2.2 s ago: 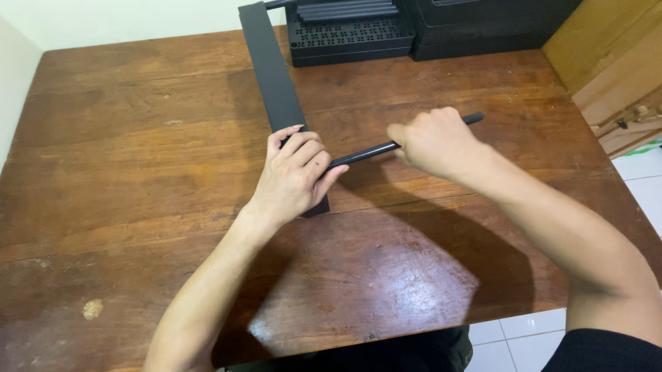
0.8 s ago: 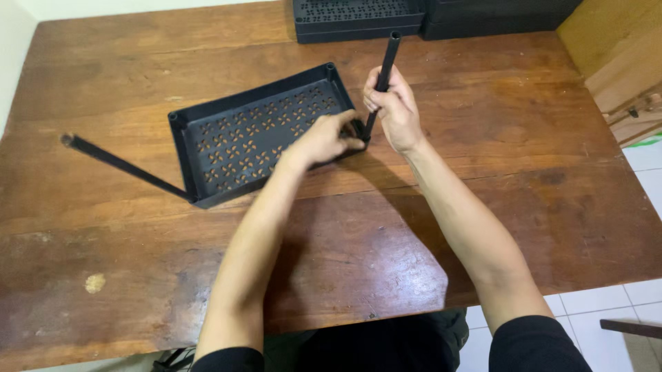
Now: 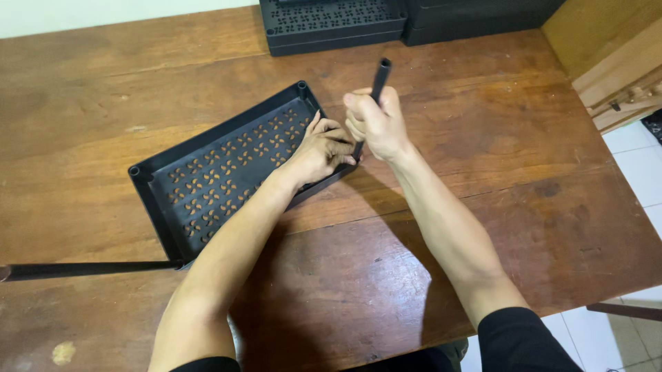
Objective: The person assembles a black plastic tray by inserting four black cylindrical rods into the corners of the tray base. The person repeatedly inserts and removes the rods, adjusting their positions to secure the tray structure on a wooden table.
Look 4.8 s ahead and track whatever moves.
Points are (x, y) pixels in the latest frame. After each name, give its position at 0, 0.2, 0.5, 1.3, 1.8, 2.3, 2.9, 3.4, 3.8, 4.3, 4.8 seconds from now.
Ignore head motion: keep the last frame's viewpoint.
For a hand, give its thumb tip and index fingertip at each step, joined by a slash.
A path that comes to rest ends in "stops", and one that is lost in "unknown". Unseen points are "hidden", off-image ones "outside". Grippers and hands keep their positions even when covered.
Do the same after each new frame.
black perforated plastic tray: (240, 174) (245, 174) (242, 176) (245, 184) (247, 173) (247, 179) (226, 167) (172, 158) (215, 146) (238, 147) (275, 134)
black cylindrical rod: (370, 109) (372, 113) (378, 111) (378, 109) (374, 139) (368, 197) (357, 170) (380, 171) (395, 201) (396, 212) (409, 187)
black cylindrical rod: (91, 270) (93, 258) (84, 274) (120, 302) (66, 222) (48, 211) (24, 143) (97, 107) (164, 73) (262, 25) hidden
left hand: (352, 167)/(356, 158) (354, 168)/(361, 157) (351, 166)/(358, 156) (355, 162)/(360, 149) (344, 200)/(358, 160) (355, 235)/(359, 217) (336, 221)/(329, 201) (299, 249)/(281, 243) (303, 259)/(285, 243) (311, 257)/(296, 248) (332, 232)/(329, 206)
right hand: (350, 99)/(369, 120) (355, 114)/(380, 128) (360, 112)/(386, 124) (358, 106)/(382, 122) (355, 146)/(376, 159) (362, 223)/(382, 215) (358, 190)/(341, 173) (364, 190)/(364, 173) (376, 219)/(387, 199) (379, 223)/(402, 202) (374, 216)/(374, 190)

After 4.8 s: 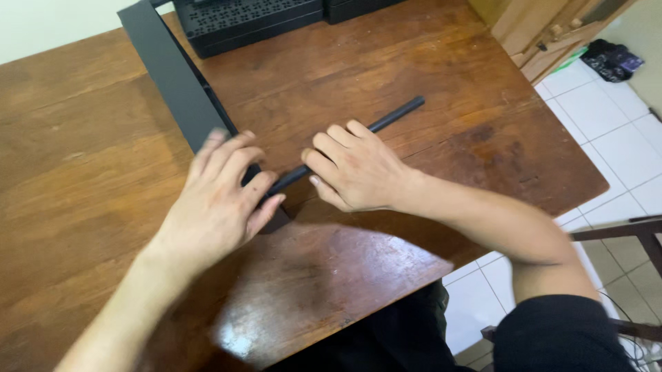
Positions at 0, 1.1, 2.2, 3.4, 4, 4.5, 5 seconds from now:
black perforated plastic tray: (199, 114) (210, 93) (209, 88) (224, 86) (236, 76) (224, 107) (249, 89)
black cylindrical rod: (343, 147) (360, 62) (354, 70) (384, 126) (378, 149) (385, 167) (356, 182)
left hand: (277, 200)/(270, 177) (318, 124)/(305, 123) (319, 128)/(302, 112) (306, 176)/(298, 169) (314, 187)/(301, 163) (296, 212)/(280, 204) (270, 187)/(247, 148)
right hand: (317, 180)/(312, 156) (390, 37)/(366, 62) (353, 73)/(372, 37) (328, 168)/(358, 143) (348, 163)/(371, 175) (331, 194)/(362, 171) (333, 204)/(322, 184)

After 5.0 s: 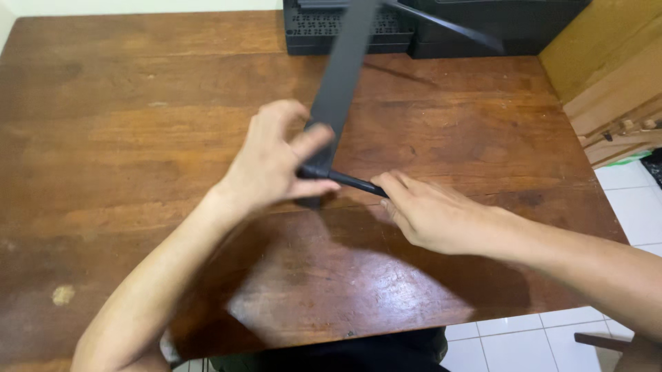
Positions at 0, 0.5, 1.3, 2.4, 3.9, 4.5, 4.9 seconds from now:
black perforated plastic tray: (339, 88) (390, 98) (455, 202) (396, 239) (435, 184) (447, 155) (443, 95)
black cylindrical rod: (409, 196) (330, 206) (282, 157) (286, 101) (284, 99) (296, 120) (311, 139)
black cylindrical rod: (443, 25) (524, 132) (502, 342) hidden (417, 328) (477, 299) (535, 204)
left hand: (331, 177)/(323, 138) (291, 141)/(299, 89) (338, 117)/(328, 118) (358, 108)/(339, 99) (359, 75)/(342, 77) (355, 78)/(343, 79) (332, 75)/(327, 96)
right hand: (381, 210)/(375, 189) (331, 138)/(311, 88) (365, 126)/(348, 87) (367, 97)/(370, 103) (369, 91)/(358, 60) (368, 86)/(359, 59) (335, 68)/(327, 57)

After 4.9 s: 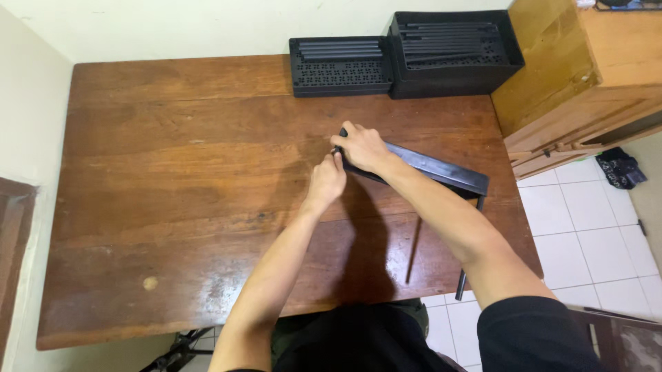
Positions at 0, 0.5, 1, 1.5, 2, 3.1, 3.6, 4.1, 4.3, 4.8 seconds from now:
black perforated plastic tray: (414, 170) (413, 169) (418, 170) (412, 172) (397, 173) (334, 155) (326, 153) (337, 159) (327, 152) (294, 137)
black cylindrical rod: (325, 196) (323, 204) (327, 205) (320, 199) (294, 187) (240, 164) (235, 177) (262, 222) (274, 233) (324, 224)
black cylindrical rod: (470, 248) (489, 228) (492, 223) (481, 224) (447, 263) (388, 239) (390, 223) (427, 207) (411, 177) (365, 87)
left hand: (338, 153)/(335, 163) (334, 155)/(340, 172) (335, 157)/(342, 174) (336, 155)/(337, 170) (323, 143)/(317, 155) (400, 194)/(404, 214) (396, 186)/(405, 201) (285, 159)/(278, 129) (276, 171)/(264, 150) (292, 221)/(284, 190)
right hand: (340, 151)/(334, 144) (341, 156)/(332, 149) (341, 160)/(336, 153) (337, 154)/(333, 149) (345, 171)/(336, 121) (403, 156)/(400, 160) (408, 152)/(412, 153) (402, 149)/(402, 141) (389, 135)/(399, 112) (320, 218)/(314, 229)

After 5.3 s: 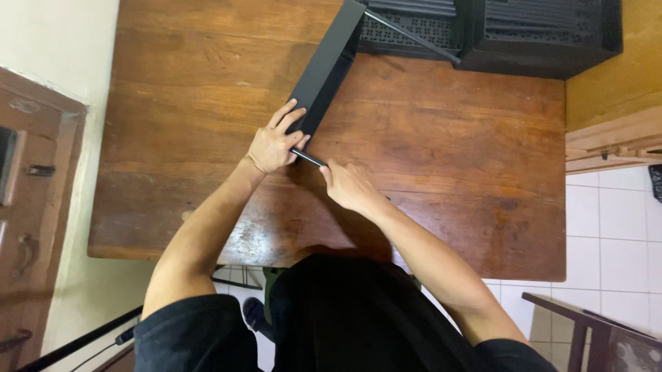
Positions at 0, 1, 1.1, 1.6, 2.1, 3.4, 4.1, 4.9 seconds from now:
black perforated plastic tray: (325, 77) (335, 87) (337, 86) (333, 90) (334, 75) (327, 189) (318, 176) (355, 87)
black cylindrical rod: (341, 174) (377, 171) (385, 169) (509, 90) (555, 1) (540, 31) stops
black cylindrical rod: (412, 36) (436, 68) (439, 71) (432, 102) (436, 100) (417, 139) (405, 161) (310, 162)
left hand: (305, 138)/(298, 138) (289, 133)/(282, 103) (291, 134)/(284, 102) (284, 116)/(276, 85) (356, 79)/(347, 50) (372, 126)/(374, 106) (371, 138)/(373, 108) (368, 150)/(358, 146)
right hand: (322, 170)/(331, 171) (366, 139)/(363, 156) (376, 134)/(372, 151) (490, 91)/(483, 72) (532, 11)/(522, 1) (383, 130)/(378, 122) (373, 148)/(375, 151) (367, 168)/(387, 128)

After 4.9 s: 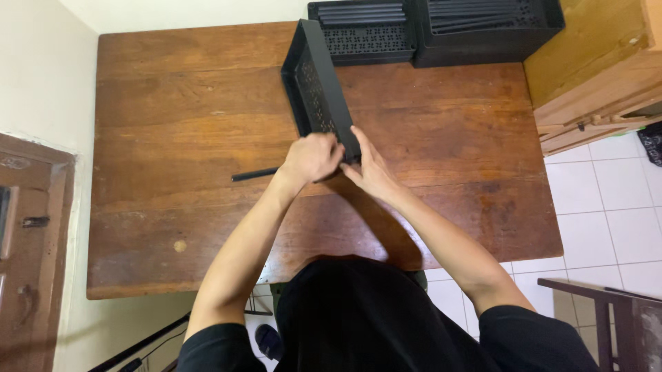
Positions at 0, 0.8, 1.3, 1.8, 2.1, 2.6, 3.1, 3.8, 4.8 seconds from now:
black perforated plastic tray: (319, 93) (306, 115) (327, 103) (312, 103) (308, 104) (309, 101) (305, 101) (325, 111) (304, 167)
black cylindrical rod: (288, 169) (319, 197) (317, 189) (321, 193) (330, 187) (343, 192) (343, 185) (312, 158) (392, 164)
left hand: (341, 151)/(331, 148) (361, 170)/(357, 179) (351, 174)/(335, 176) (353, 171)/(339, 182) (349, 164)/(344, 182) (368, 152)/(366, 176) (366, 153)/(357, 167) (340, 174)/(336, 166) (373, 187)/(372, 176)
right hand: (343, 168)/(354, 126) (363, 166)/(331, 147) (356, 157)/(349, 127) (353, 151)/(345, 124) (361, 155)/(359, 119) (343, 110)/(352, 118) (346, 105)/(356, 117) (342, 179)/(344, 162) (373, 168)/(377, 176)

